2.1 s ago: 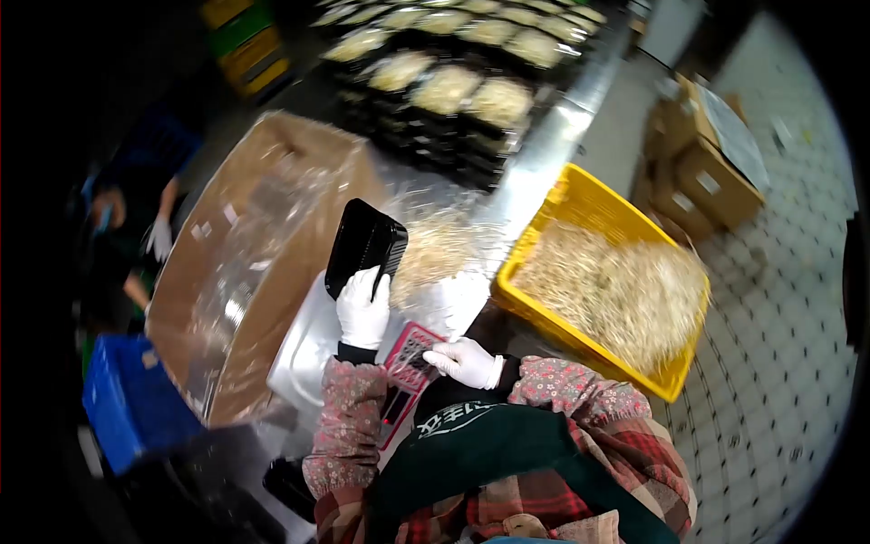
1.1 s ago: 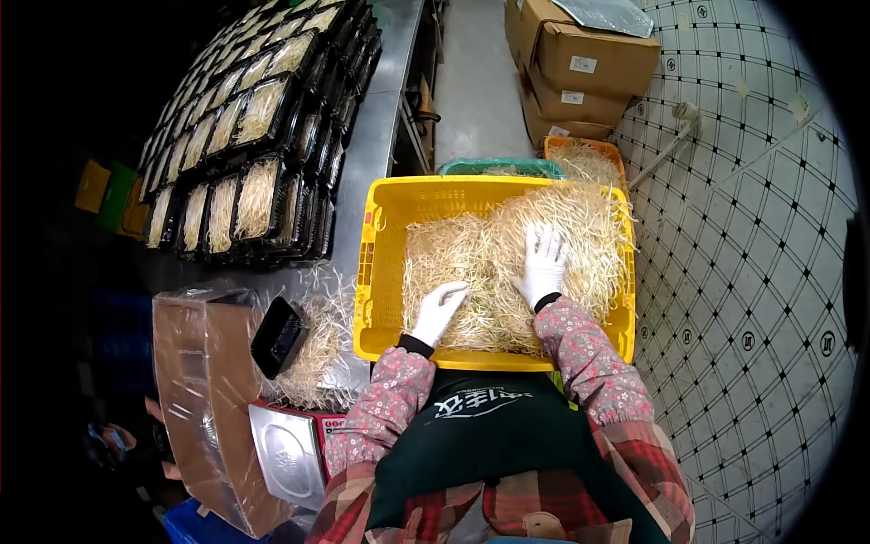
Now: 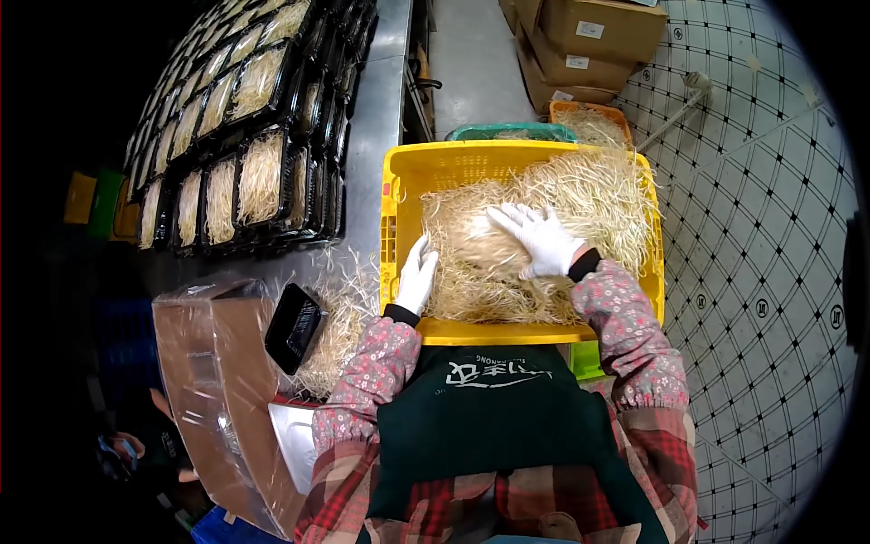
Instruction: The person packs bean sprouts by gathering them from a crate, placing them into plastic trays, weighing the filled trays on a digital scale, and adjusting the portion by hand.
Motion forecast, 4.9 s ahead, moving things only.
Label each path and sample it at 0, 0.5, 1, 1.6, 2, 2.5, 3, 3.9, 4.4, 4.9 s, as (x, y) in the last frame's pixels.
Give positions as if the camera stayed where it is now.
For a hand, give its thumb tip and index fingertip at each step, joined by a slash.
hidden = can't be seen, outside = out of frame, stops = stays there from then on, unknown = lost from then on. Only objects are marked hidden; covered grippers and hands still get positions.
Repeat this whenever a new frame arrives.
bunch of bean sprouts: (483, 242) (499, 277) (490, 281) (501, 265) (482, 257) (502, 254) (493, 247) (511, 248) (477, 254) (456, 269)
left hand: (433, 255)/(425, 237) (472, 321)/(486, 298) (487, 303)/(474, 247) (468, 285)/(466, 272) (482, 315)/(494, 272) (485, 273)/(478, 251) (471, 292)/(478, 267) (477, 268)/(479, 255) (463, 261)/(443, 242) (417, 241)/(426, 242)
right hand: (524, 265)/(499, 206) (529, 322)/(515, 297) (512, 306)/(503, 252) (540, 251)/(522, 223) (508, 257)/(487, 219) (531, 259)/(525, 229) (507, 230)/(507, 207) (552, 226)/(546, 213) (507, 248)/(490, 216) (474, 285)/(468, 232)

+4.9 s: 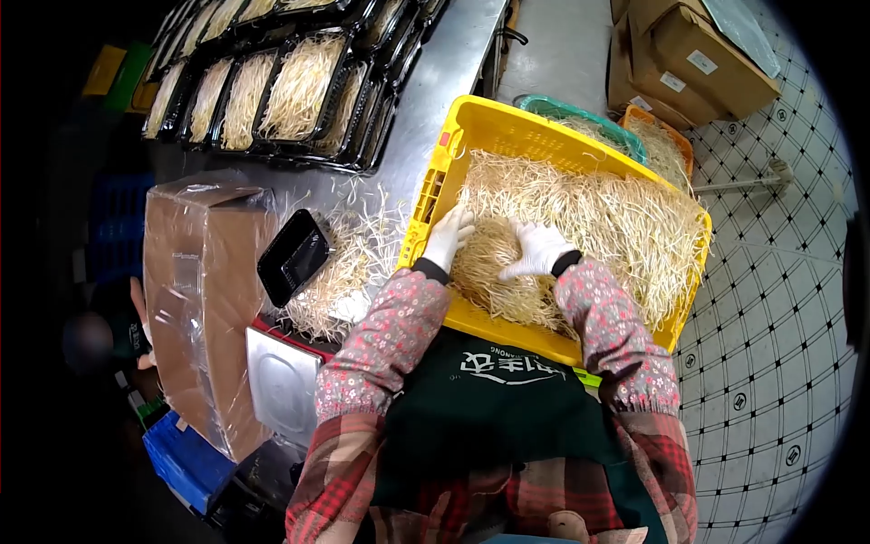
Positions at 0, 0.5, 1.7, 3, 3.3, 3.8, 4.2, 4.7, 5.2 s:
black plastic tray: (294, 257) (293, 253) (294, 300) (266, 400) (264, 400) (252, 424) (263, 404) (260, 413) (257, 418)
bunch of bean sprouts: (489, 252) (501, 226) (502, 238) (263, 404) (260, 406) (251, 422) (262, 396) (258, 407) (260, 416)
left hand: (459, 207)/(466, 208) (264, 277)/(261, 261) (264, 341)/(262, 333) (262, 409)/(242, 407) (268, 405)/(247, 398) (244, 433)/(214, 430) (274, 400)/(249, 391) (279, 410)/(240, 406) (281, 414)/(240, 410)
right hand: (503, 276)/(515, 215) (513, 253)/(532, 188) (520, 253)/(533, 212) (272, 405)/(253, 401) (274, 414)/(243, 399) (242, 380)/(190, 363) (272, 370)/(257, 360) (203, 410)/(203, 400) (258, 407)/(235, 389)

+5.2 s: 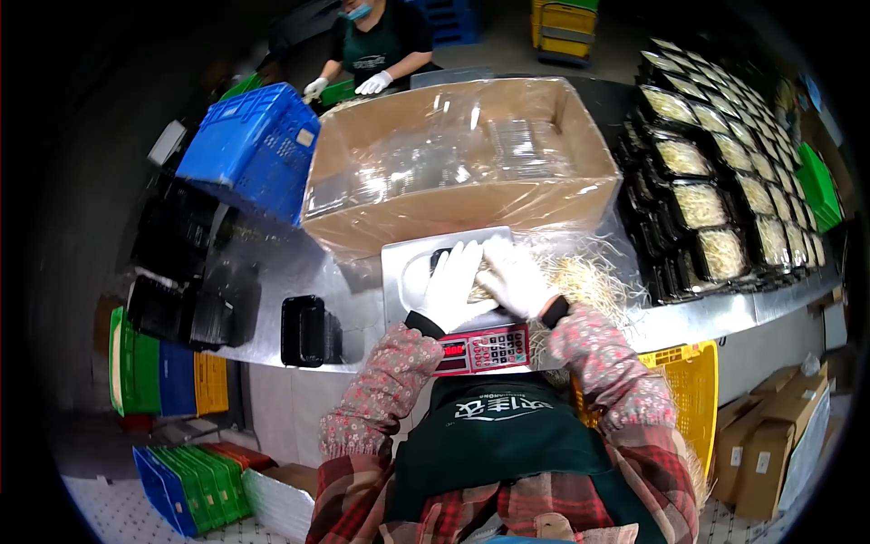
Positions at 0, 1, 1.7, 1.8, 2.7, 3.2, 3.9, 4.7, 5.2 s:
clear plastic lid: hidden hidden hidden hidden hidden hidden (487, 266) (479, 282) (478, 277)
bunch of bean sprouts: (480, 282) (500, 278) (487, 285) (491, 282) (481, 276) stops
left hand: (486, 303)/(474, 253) (497, 301)/(487, 254) (472, 287)/(470, 263) (473, 288)/(471, 263) (485, 281)/(481, 257) (428, 272)/(426, 247) (440, 280)/(435, 259) (439, 265)/(434, 261) (442, 306)/(437, 304)
right hand: (485, 275)/(492, 242) (603, 280)/(608, 278) (489, 282)/(488, 270) (515, 273)/(512, 265) (468, 283)/(490, 248) (551, 166)/(573, 142) (528, 262)/(529, 216) (515, 253)/(515, 255) (524, 289)/(529, 293)

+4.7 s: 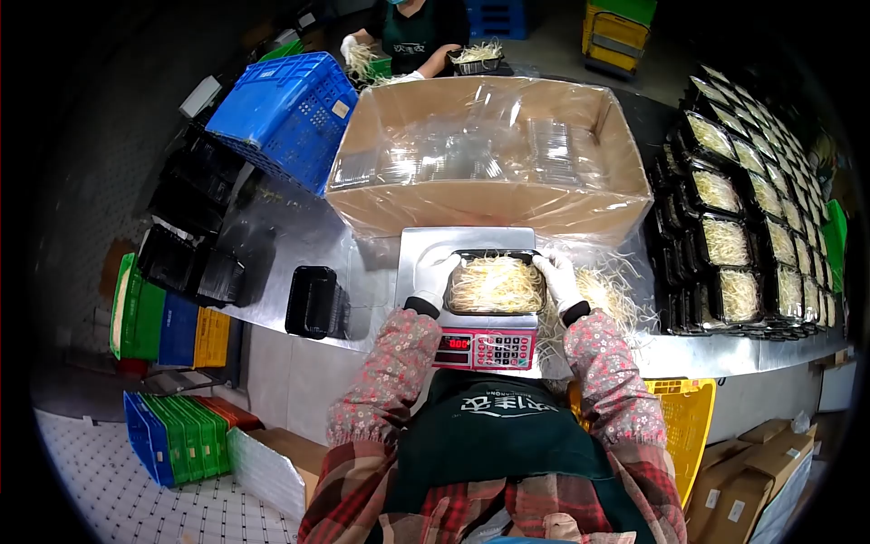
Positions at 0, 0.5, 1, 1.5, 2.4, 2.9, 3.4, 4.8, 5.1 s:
black plastic tray: (495, 283) (495, 278) (493, 271) (601, 242) (728, 178) stops
black plastic tray: (313, 301) (313, 301) (313, 301) (313, 301) (316, 300) (332, 230) (617, 291) stops
clear plastic lid: (495, 280) (495, 276) (494, 270) (603, 240) (729, 176) stops
bunch of bean sprouts: (495, 284) (495, 278) (483, 277) (601, 243) (729, 176) stops
bunch of bean sprouts: hidden hidden hidden hidden hidden hidden (661, 521) (662, 523) (673, 490)
left hand: (458, 257)/(453, 253) (454, 299)/(449, 296) (494, 300)/(510, 311) (461, 288)/(476, 299) (333, 306)/(320, 304) (347, 247)/(341, 255) (595, 308)/(603, 304) (653, 419)/(658, 416) (652, 423)/(662, 414)
right hand: (536, 258)/(535, 259) (539, 295)/(543, 300) (461, 261)/(474, 227) (630, 239)/(630, 231) (657, 242)/(657, 233) (604, 307)/(602, 297) (653, 506)/(659, 502) (657, 530)/(677, 528) (659, 507)/(691, 490)

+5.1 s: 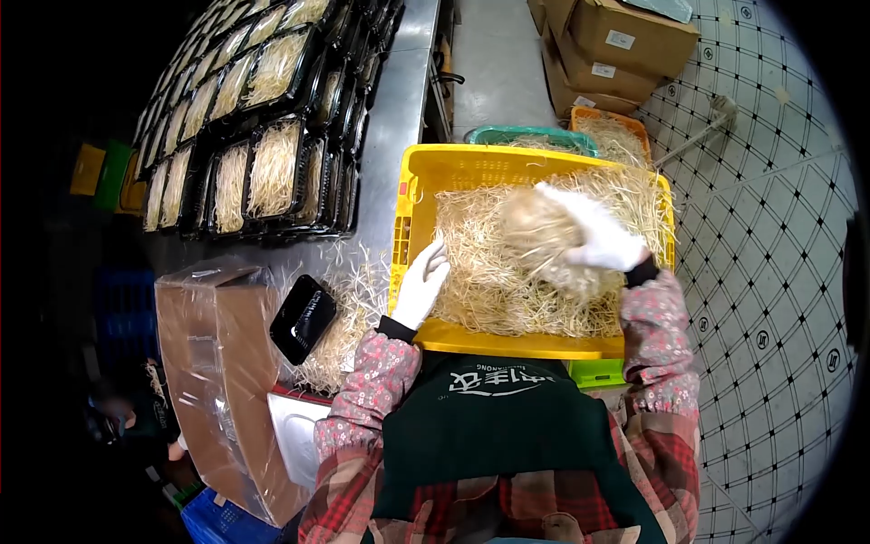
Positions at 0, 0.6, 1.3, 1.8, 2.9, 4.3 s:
bunch of bean sprouts: (544, 234) (515, 282) (509, 291) (529, 276) (533, 255) (509, 233)
left hand: (446, 267)/(439, 243) (484, 329)/(497, 307) (494, 327)/(488, 267) (494, 303)/(489, 282) (485, 284)/(485, 272) (478, 265)/(489, 235)
right hand: (572, 250)/(554, 191) (547, 331)/(535, 308) (526, 326)/(534, 268) (565, 272)/(564, 246) (580, 230)/(581, 212) (533, 194)/(526, 176)

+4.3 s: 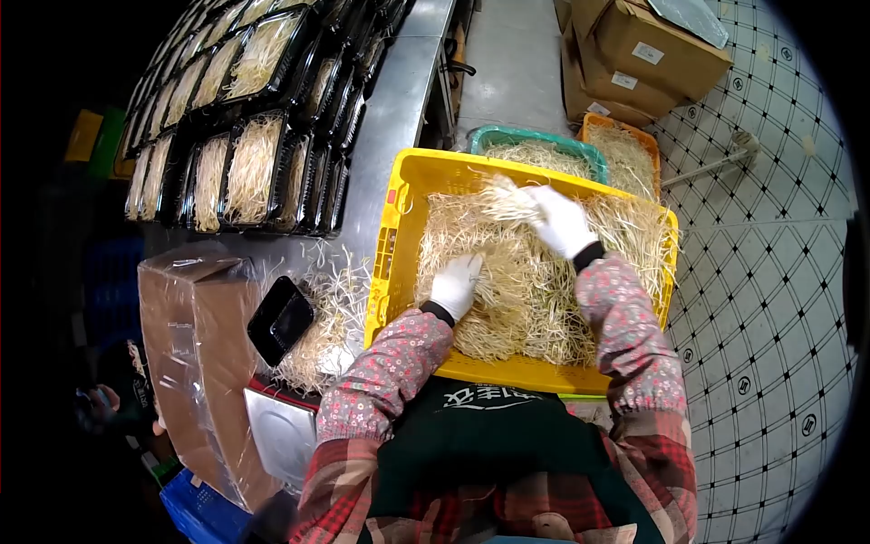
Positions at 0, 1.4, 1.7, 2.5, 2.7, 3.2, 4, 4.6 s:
black plastic tray: (280, 321) (285, 313) (292, 315) (266, 444) (269, 455) (263, 461) (260, 470) (266, 451)
bunch of bean sprouts: (500, 258) (457, 268) (473, 258) (257, 469) (265, 474) (259, 466) (260, 469) (263, 442)
left hand: (465, 283)/(480, 254) (272, 347)/(268, 350) (271, 347)/(270, 345) (270, 455)/(253, 453) (274, 463)/(259, 465) (272, 459)/(250, 450) (262, 496)/(244, 493) (269, 446)/(251, 437)
right hand: (533, 219)/(528, 198) (478, 280)/(484, 234) (495, 275)/(490, 236) (269, 453)/(243, 447) (277, 459)/(252, 457) (280, 448)/(244, 439) (244, 359)/(248, 356) (271, 439)/(270, 431)

